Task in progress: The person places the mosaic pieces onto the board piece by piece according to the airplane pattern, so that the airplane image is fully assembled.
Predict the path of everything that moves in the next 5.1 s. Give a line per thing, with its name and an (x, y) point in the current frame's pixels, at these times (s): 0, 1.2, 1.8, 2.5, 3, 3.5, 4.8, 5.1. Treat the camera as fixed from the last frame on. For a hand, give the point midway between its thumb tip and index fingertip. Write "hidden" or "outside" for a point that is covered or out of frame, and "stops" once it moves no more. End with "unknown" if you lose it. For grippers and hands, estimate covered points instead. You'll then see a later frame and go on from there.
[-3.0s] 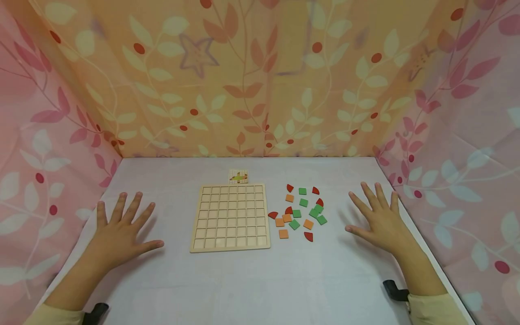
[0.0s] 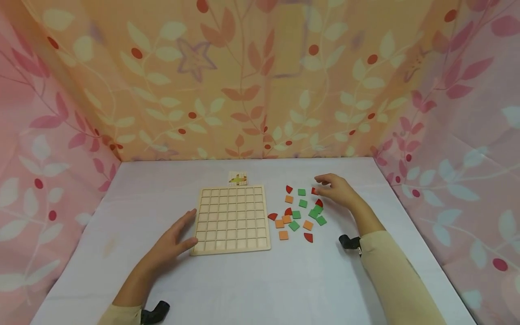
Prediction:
red quarter-circle tile: (314, 191) (314, 190) (314, 191) (313, 189) (307, 190) (291, 194) (261, 204) (259, 204)
left hand: (194, 227) (198, 238) stops
right hand: (315, 185) (312, 191) (311, 193) (312, 190) (303, 192) (288, 195) (257, 204) (255, 204)

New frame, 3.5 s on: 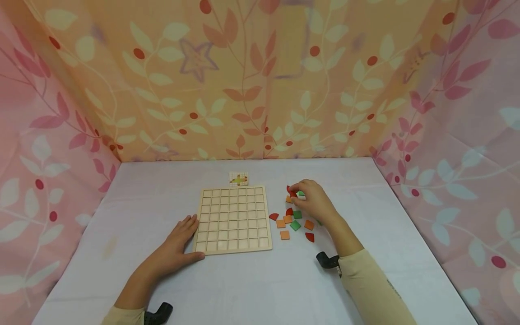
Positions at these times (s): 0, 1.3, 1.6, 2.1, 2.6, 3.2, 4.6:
red quarter-circle tile: (292, 194) (263, 204) stops
right hand: (289, 195) (259, 204) (256, 204) (255, 205) (255, 206) (256, 205) (302, 217)

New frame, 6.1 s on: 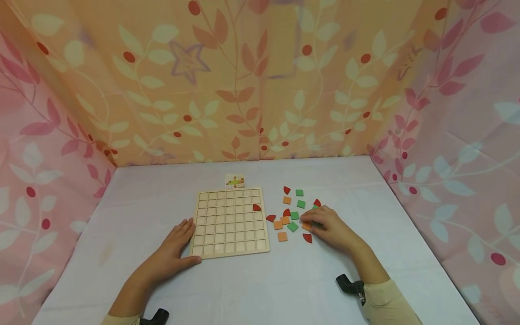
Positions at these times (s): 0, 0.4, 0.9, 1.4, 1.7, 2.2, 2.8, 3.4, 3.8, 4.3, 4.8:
orange square tile: (306, 226) (307, 226) (310, 226) (309, 223) (309, 219) (292, 212) (265, 212) (258, 214) stops
right hand: (305, 226) (305, 229) (306, 229) (306, 225) (305, 221) (288, 213) (261, 212) (253, 215) stops

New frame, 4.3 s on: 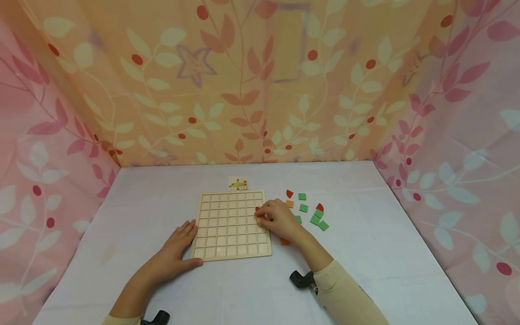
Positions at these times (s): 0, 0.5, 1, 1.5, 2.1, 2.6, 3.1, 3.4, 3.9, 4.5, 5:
right hand: (255, 220) (254, 219) (253, 220) (253, 220) (253, 218) (269, 210) (294, 207) (313, 205) (324, 204) (320, 208) (319, 210)

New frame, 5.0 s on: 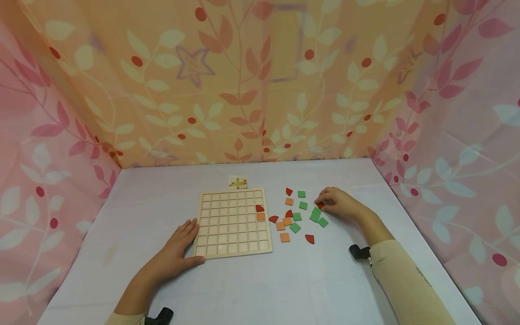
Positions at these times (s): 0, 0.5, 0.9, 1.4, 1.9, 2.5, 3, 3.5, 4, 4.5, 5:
red quarter-circle tile: (320, 206) (321, 206) (322, 203) (312, 204) (299, 208) (281, 213) (270, 220) (264, 222) stops
right hand: (318, 208) (319, 208) (320, 206) (311, 207) (298, 210) (281, 216) (269, 223) (261, 226) (259, 226) stops

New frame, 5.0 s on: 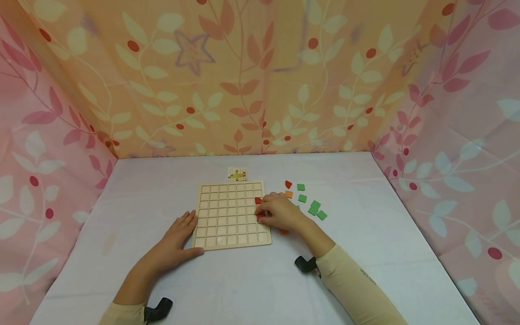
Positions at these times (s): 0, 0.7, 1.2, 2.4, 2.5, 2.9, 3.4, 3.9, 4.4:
right hand: (255, 220) (254, 220) (259, 213) (286, 218) (286, 219) (285, 224) (282, 231) stops

